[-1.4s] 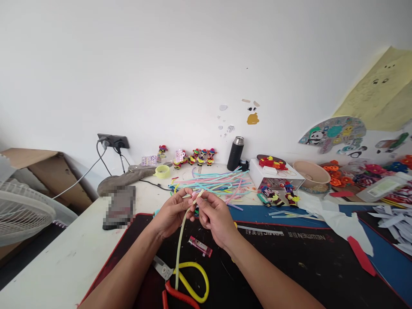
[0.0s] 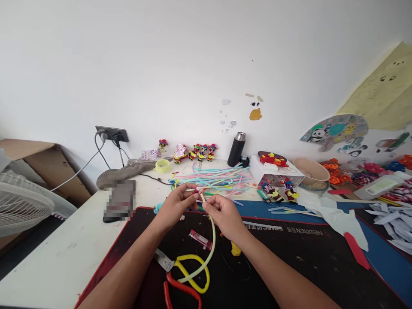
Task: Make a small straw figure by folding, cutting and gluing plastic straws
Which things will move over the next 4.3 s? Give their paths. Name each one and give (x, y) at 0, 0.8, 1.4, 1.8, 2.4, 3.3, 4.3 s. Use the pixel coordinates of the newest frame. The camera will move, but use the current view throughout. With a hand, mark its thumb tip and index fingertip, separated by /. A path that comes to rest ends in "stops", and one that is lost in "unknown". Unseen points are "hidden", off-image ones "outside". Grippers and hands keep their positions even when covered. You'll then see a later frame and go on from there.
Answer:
small pink and green straw figure: (199, 197) (202, 202) (202, 205) (204, 206) (203, 207) (202, 205) (200, 203)
left hand: (203, 194)/(200, 189) (207, 199)/(204, 196) (207, 203)/(205, 199) (208, 202)/(207, 201) (207, 201)/(207, 202) (205, 199)/(202, 200) (202, 198)/(200, 199)

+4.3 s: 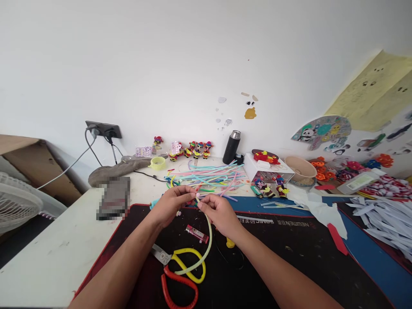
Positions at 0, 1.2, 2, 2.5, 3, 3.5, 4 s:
small pink and green straw figure: (196, 199) (192, 204) (193, 209) (196, 205) (198, 203) stops
left hand: (199, 194)/(196, 195) (198, 200)/(197, 198) (200, 205)/(200, 200) (200, 199)/(198, 199) (200, 194)/(201, 201) (204, 202)/(201, 199) (204, 200)/(201, 202)

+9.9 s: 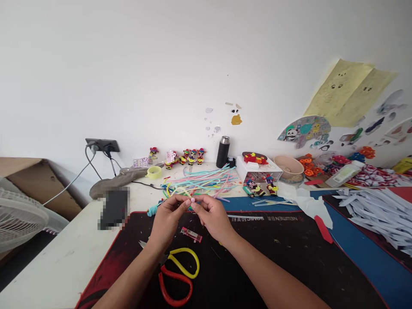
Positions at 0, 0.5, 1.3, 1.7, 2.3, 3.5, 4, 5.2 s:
pale yellow-green plastic straw: (181, 190) (180, 190) (174, 198) (173, 199) (175, 200) (177, 197) (175, 201) (198, 266)
small pink and green straw figure: (192, 203) (193, 205) (194, 207) (193, 208) (191, 215) stops
left hand: (192, 201)/(190, 201) (194, 201)/(188, 202) (195, 203)/(192, 204) (194, 204)/(192, 204) (188, 208)/(192, 209) (195, 215)/(194, 217) (197, 212)/(194, 217) (188, 223)/(193, 215)
right hand: (191, 202)/(190, 203) (192, 204)/(191, 206) (192, 205)/(194, 210) (192, 205)/(194, 210) (195, 209)/(196, 213) (193, 219)/(194, 221) (194, 215)/(196, 220) (190, 212)/(193, 220)

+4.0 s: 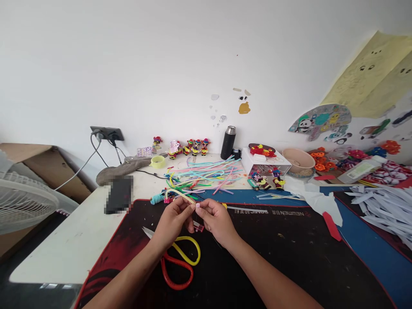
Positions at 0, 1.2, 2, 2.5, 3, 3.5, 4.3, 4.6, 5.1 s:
pale yellow-green plastic straw: (177, 191) (198, 256) (171, 257) (177, 258) (203, 249) (208, 245) (204, 258) (199, 254) (195, 261)
left hand: (199, 204)/(196, 208) (189, 213)/(195, 205) (184, 214)/(190, 207) (186, 219)/(194, 209) (191, 210)/(192, 209) (190, 208)/(191, 210) (193, 215)/(192, 211) stops

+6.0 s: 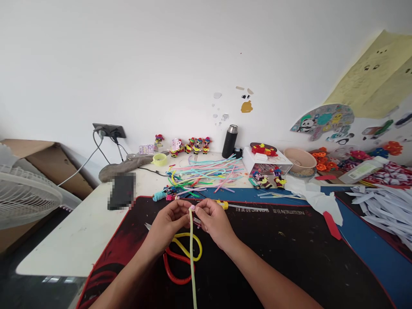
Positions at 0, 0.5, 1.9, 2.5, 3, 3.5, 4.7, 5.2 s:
pale yellow-green plastic straw: (192, 257) (201, 255) (202, 253) (205, 254) (203, 253) (203, 252) (176, 259) (182, 261)
small pink and green straw figure: (192, 209) (194, 210) (191, 215) (188, 217) (190, 213) stops
right hand: (192, 205)/(198, 211) (193, 205)/(199, 212) (189, 217)/(197, 223) (189, 221)/(196, 227) (187, 223)/(192, 226) (190, 219)/(196, 226) (194, 211)/(196, 219) (193, 210)/(195, 216)

